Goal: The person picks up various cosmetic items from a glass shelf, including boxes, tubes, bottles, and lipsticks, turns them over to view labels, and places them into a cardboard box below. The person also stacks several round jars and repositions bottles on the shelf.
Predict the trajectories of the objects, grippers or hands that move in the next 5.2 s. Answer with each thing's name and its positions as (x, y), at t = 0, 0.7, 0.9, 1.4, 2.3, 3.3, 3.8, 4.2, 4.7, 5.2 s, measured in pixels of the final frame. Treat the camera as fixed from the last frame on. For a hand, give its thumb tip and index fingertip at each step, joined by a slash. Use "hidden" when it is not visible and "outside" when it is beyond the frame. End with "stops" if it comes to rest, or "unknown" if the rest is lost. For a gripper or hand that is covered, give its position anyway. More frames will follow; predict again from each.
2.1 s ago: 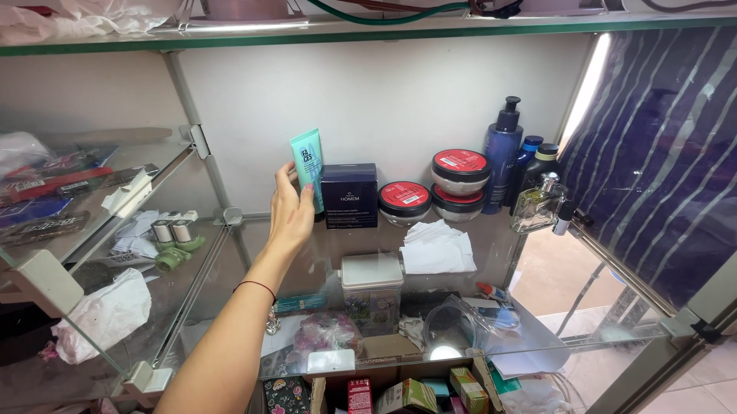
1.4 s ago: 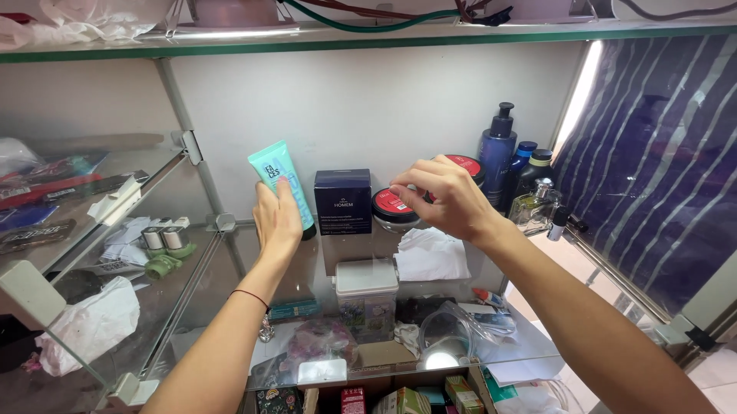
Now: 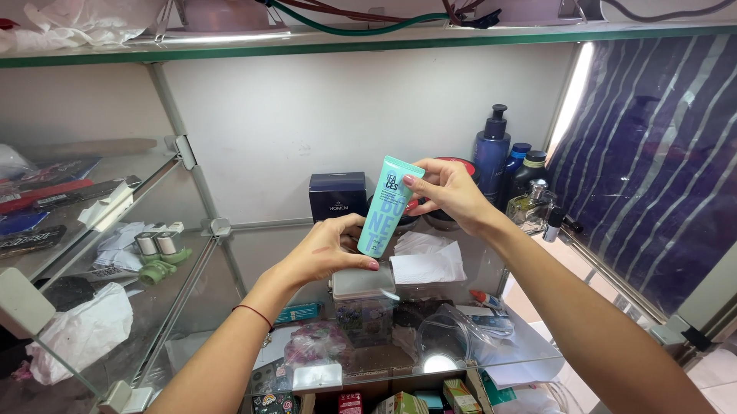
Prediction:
mint green cosmetic tube: (388, 208) (387, 209) (390, 202) (372, 206) (388, 213) (428, 216) hidden hidden hidden hidden
left hand: (382, 271)/(379, 230) (381, 269)/(378, 229) (374, 258)/(368, 221) (346, 212)/(358, 217) (372, 243)/(375, 236) (335, 192)/(370, 219) (328, 188)/(359, 213) (327, 188)/(359, 213) stops
right hand: (400, 179)/(394, 176) (399, 180)/(393, 176) (403, 171)/(398, 161) (414, 164)/(410, 153) (408, 163)/(407, 164) (454, 211)/(466, 178) unknown

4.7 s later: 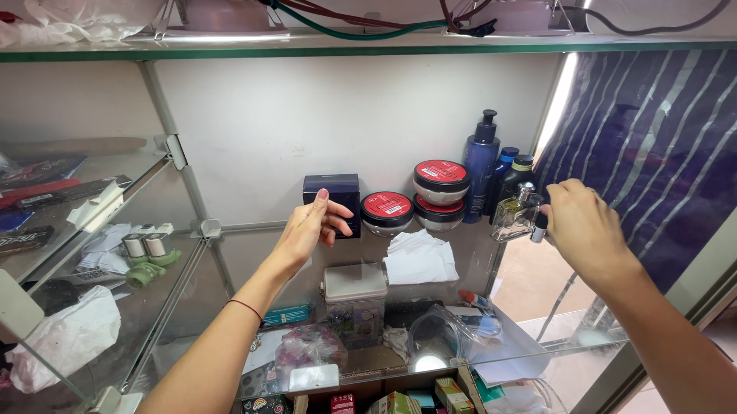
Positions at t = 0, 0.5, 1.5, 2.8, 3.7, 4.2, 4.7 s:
small lilac bottle with black cap: (539, 227) (536, 225) (378, 219) (376, 222) (429, 336) hidden hidden
left hand: (324, 189)/(351, 219) (327, 188)/(354, 219) (372, 251)/(372, 229) (370, 231)/(377, 232) (362, 220)/(373, 238) stops
right hand: (544, 206)/(558, 216) (539, 216)/(551, 223) (392, 214)/(381, 200) (382, 223)/(375, 201) (433, 335)/(428, 317) outside (540, 225)/(560, 217)

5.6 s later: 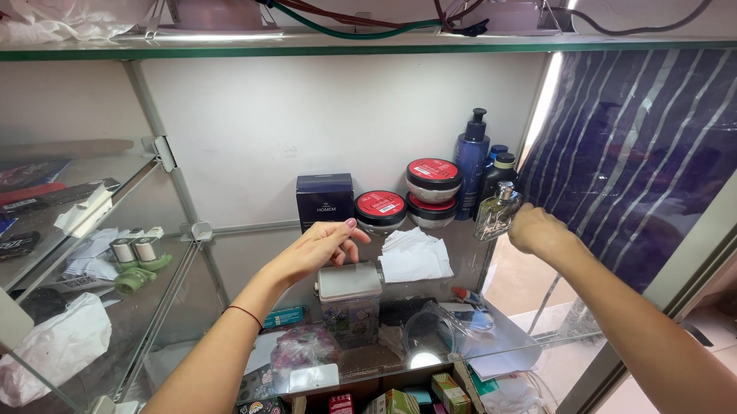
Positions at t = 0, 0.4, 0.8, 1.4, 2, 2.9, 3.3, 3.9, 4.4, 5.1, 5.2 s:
mauve lip gloss tube: hidden (538, 237) (447, 281) (372, 250) (396, 199) (383, 211) (395, 208) (393, 203) (438, 261) hidden hidden
bright red lip gloss with silver cap: hidden (526, 246) (445, 295) (375, 271) (424, 314) (407, 296) (407, 296) (407, 296) (414, 328) (400, 300) (400, 299)
dark red lip gloss with silver cap: hidden hidden (445, 288) (372, 261) (419, 306) (389, 294) stops
folded white tissue: (415, 256) (415, 256) (395, 255) (358, 243) (384, 249) stops
left hand: (354, 219)/(368, 241) (356, 220)/(370, 246) (356, 220)/(371, 246) (360, 236)/(362, 244) (442, 357)/(444, 298) (411, 266)/(406, 246) (400, 247)/(394, 225) (415, 276)/(400, 247) (430, 335)/(442, 316) (413, 306)/(400, 297) (414, 305)/(401, 296)
right hand: (519, 230)/(533, 219) (566, 271)/(555, 267) (499, 305)/(456, 283) (389, 254)/(381, 248) (411, 211)/(404, 198) (407, 211)/(397, 201) (413, 204)/(398, 201) (413, 208)/(409, 197) (470, 266)/(460, 257) outside/(393, 407) outside

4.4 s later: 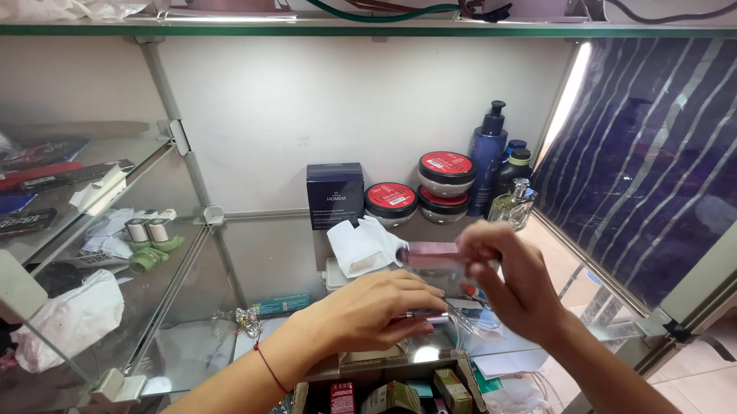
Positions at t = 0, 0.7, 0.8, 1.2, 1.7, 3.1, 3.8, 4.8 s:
bright red lip gloss with silver cap: (415, 321) (403, 292) (402, 290) (387, 244) (391, 215) (396, 212) (393, 224) (393, 405)
left hand: (432, 328)/(445, 310) (417, 299)/(404, 289) (418, 298)/(405, 288) (401, 242)/(399, 245) (388, 237)/(372, 208) (362, 213)/(371, 242) (394, 236)/(386, 234) (403, 293)/(387, 286)
right hand: (476, 261)/(466, 251) (403, 413)/(393, 398) outside/(394, 411) (399, 279)/(390, 238) (420, 198)/(415, 183) (424, 187)/(422, 189) (401, 231)/(394, 214) (405, 412)/(398, 407)

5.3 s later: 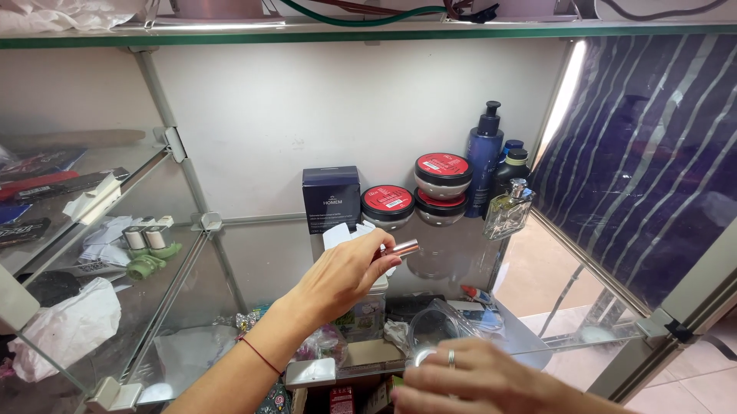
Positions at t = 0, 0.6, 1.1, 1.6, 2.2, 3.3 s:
dark red lip gloss with silver cap: (389, 252) (393, 226) (402, 206) (390, 220) (386, 216) (402, 294)
left hand: (396, 259)/(386, 260) (384, 242)/(382, 236) (378, 223)/(377, 203) (363, 232)/(363, 216) (363, 232)/(364, 209) (326, 199)/(320, 172)
right hand: (405, 411)/(400, 390) (400, 224)/(397, 218) (416, 216)/(417, 202) (408, 229)/(406, 214) (411, 216)/(407, 209) (410, 289)/(399, 277)

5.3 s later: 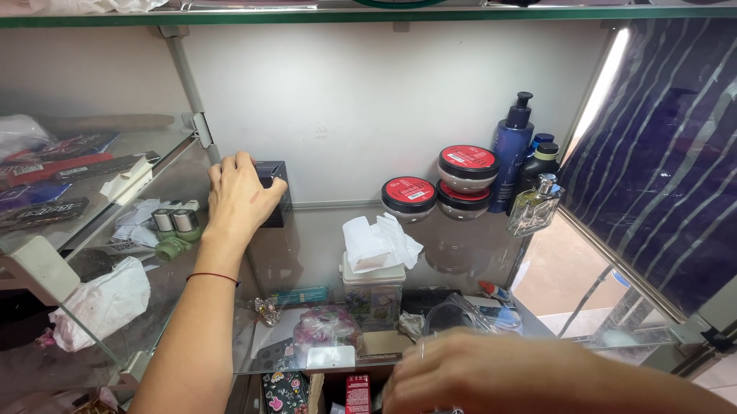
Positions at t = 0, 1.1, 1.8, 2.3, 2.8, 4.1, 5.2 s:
round jar with red lid: (409, 198) (390, 198) (356, 199) (324, 197) (314, 197) hidden (317, 203)
round jar with red lid: (468, 168) (468, 168) (468, 168) (463, 163) (461, 164) (357, 178) (316, 169)
round jar with red lid: (463, 200) (463, 200) (463, 200) (463, 200) (463, 200) (463, 200) (446, 196)
left hand: (277, 183)/(253, 168) (381, 223)/(385, 214) (370, 226)/(375, 191) (329, 221)/(335, 194) (316, 220)/(320, 194) (349, 205)/(357, 166) (324, 197)/(321, 160)

